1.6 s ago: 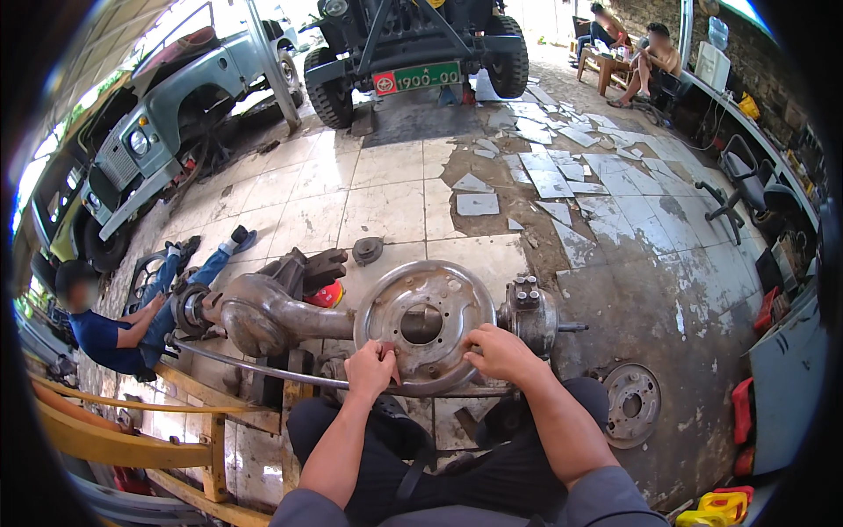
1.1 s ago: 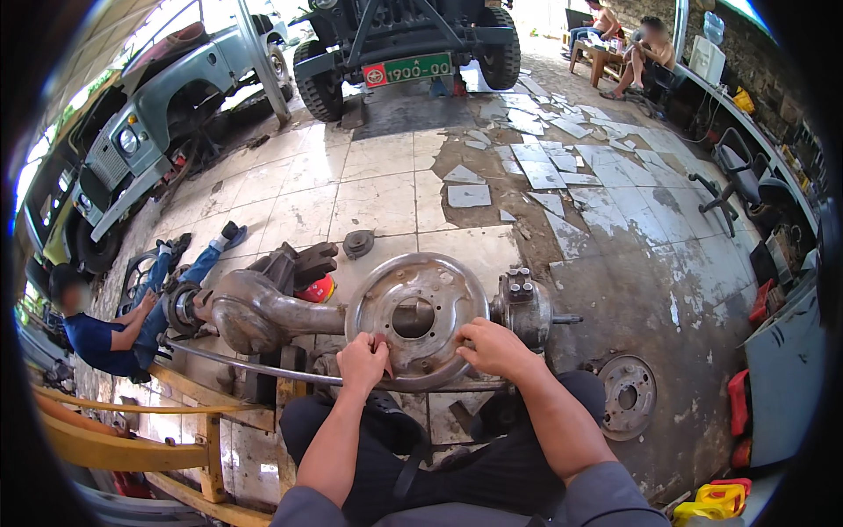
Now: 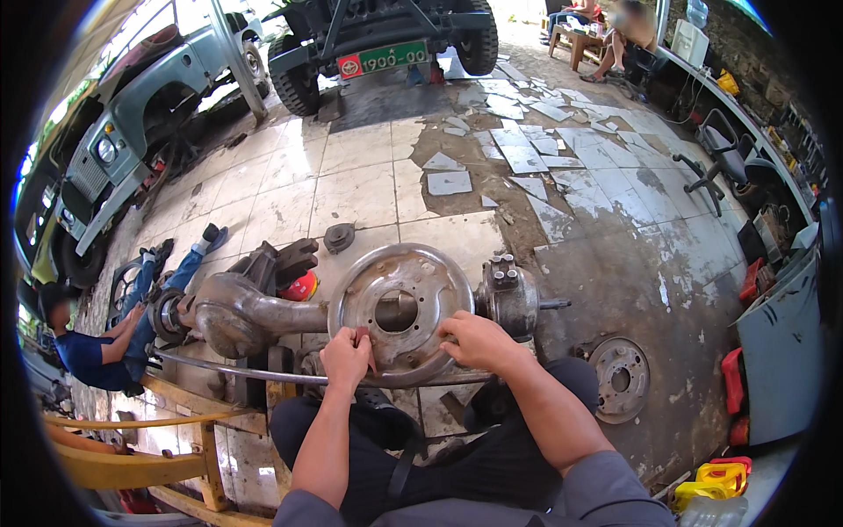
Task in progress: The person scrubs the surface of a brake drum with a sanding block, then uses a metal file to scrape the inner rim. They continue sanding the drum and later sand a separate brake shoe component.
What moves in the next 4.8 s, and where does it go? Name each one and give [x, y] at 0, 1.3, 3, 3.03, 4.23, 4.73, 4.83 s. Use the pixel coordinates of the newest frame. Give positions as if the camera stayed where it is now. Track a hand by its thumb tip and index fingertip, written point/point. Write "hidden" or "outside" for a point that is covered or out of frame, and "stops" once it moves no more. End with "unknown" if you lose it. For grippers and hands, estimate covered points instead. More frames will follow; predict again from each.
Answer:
reddish-brown folded sandpaper: [364, 343] [362, 339] [375, 333] [374, 333] [356, 327] [363, 345] [364, 346]
left hand: [366, 338]/[357, 341] [364, 334]/[356, 338] [373, 336]/[374, 331] [373, 336]/[375, 331] [360, 330]/[354, 332] [364, 338]/[356, 343] [365, 340]/[358, 346]

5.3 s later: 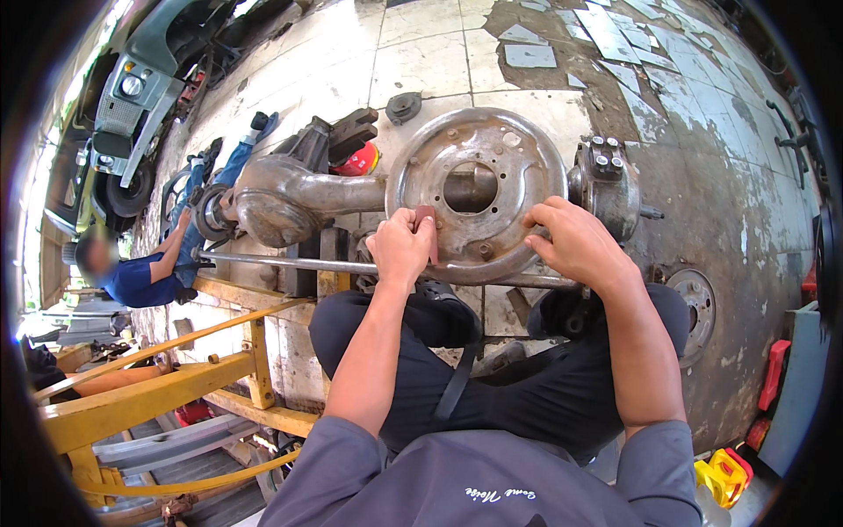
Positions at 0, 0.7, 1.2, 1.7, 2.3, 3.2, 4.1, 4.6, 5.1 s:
reddish-brown folded sandpaper: [428, 227] [427, 226] [427, 225] [426, 227] [424, 230] [425, 220] [437, 209] [448, 208] [424, 207]
left hand: [430, 220]/[419, 224] [428, 220]/[420, 222] [429, 218]/[419, 222] [428, 219]/[417, 223] [425, 222]/[414, 228] [428, 217]/[418, 220] [438, 215]/[442, 209] [442, 214]/[443, 209] [430, 210]/[420, 218]

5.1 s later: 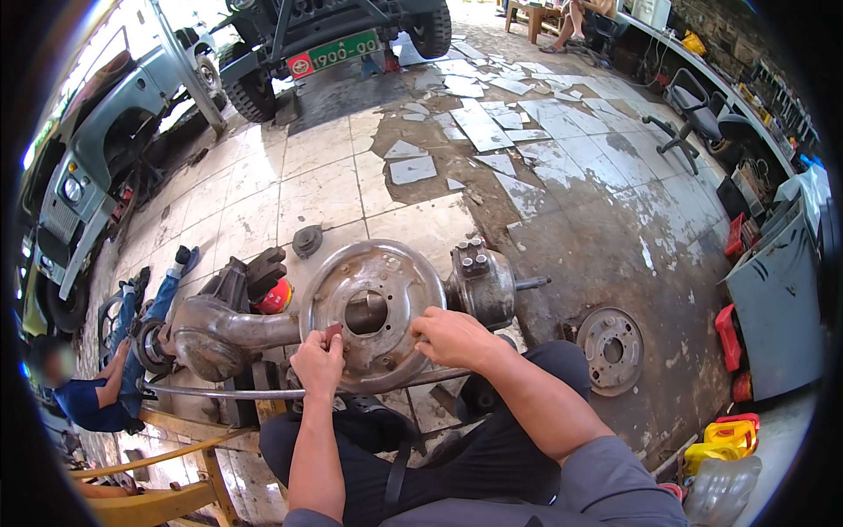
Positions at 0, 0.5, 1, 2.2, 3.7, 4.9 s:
reddish-brown folded sandpaper: [333, 335] [330, 336] [338, 350] [339, 352] [336, 347] [347, 336]

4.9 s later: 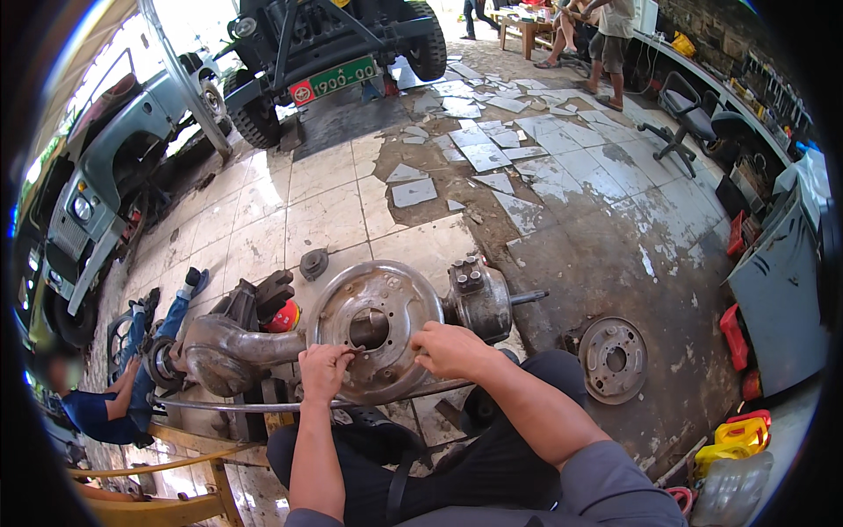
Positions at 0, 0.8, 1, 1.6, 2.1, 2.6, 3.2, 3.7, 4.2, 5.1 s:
reddish-brown folded sandpaper: [353, 352] [346, 365] [346, 362] [346, 362] [350, 366] stops
left hand: [351, 357]/[350, 353] [344, 358]/[336, 363] [345, 355]/[338, 362] [344, 354]/[337, 358] [349, 359]/[341, 365] stops

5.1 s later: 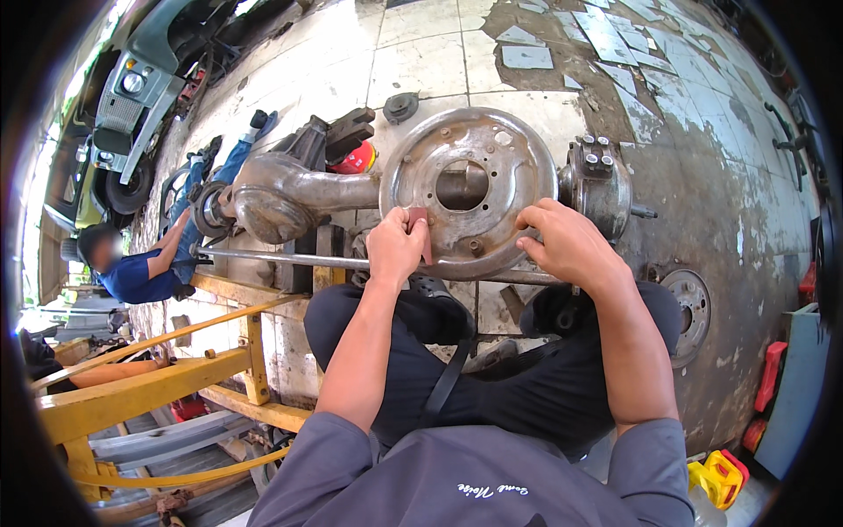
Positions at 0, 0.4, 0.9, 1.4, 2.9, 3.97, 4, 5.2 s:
reddish-brown folded sandpaper: [420, 227] [419, 219] [426, 215] [430, 215] [425, 217] [413, 221] [413, 220] [370, 157]
left hand: [422, 218]/[413, 221] [422, 212]/[414, 217] [427, 208]/[419, 213] [430, 211]/[424, 214] [425, 212]/[416, 215] [407, 213]/[401, 214] [410, 214]/[403, 214] [371, 165]/[362, 163]
right hand: [524, 241]/[524, 226] [522, 241]/[522, 224] [525, 242]/[527, 226] [527, 242]/[528, 227] [524, 244]/[525, 230] [528, 248]/[528, 233] [529, 247]/[529, 232] [414, 94]/[425, 102]

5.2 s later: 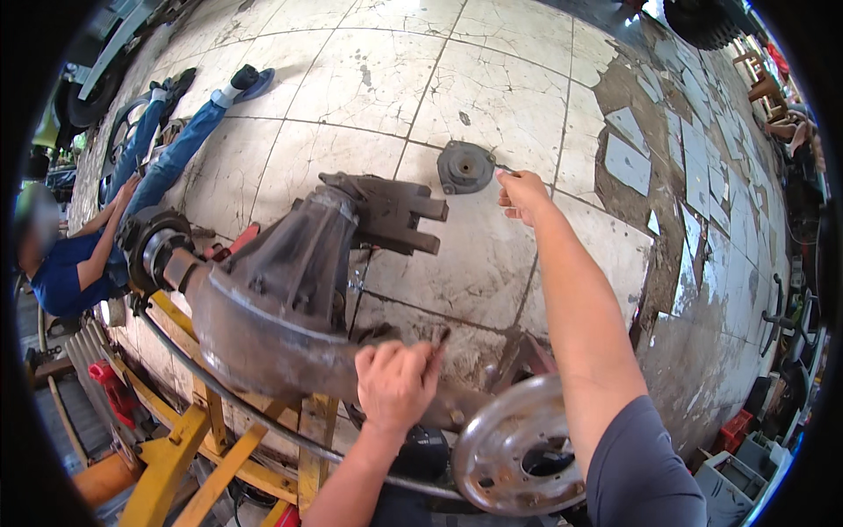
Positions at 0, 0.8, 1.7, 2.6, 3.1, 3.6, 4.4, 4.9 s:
reddish-brown folded sandpaper: [440, 339] [452, 348] [547, 467] [583, 459] [658, 458] [623, 445] [592, 430] [575, 449]
small dark metal hub flange: [465, 167] [470, 181] [625, 473] [569, 475] [562, 448] [555, 452] [546, 442] [549, 446]
left hand: [438, 352]/[429, 352] [441, 362]/[435, 359] [539, 475]/[563, 438] [590, 461]/[589, 445] [576, 440]/[577, 411] [571, 442]/[573, 416] [539, 429]/[551, 409] [549, 431]/[559, 413]
right hand: [497, 172]/[502, 183] [465, 187]/[497, 176] [640, 469]/[643, 466] [588, 474]/[600, 444] [664, 470]/[671, 433] [616, 457]/[632, 432] [597, 446]/[604, 420] [586, 461]/[598, 439]

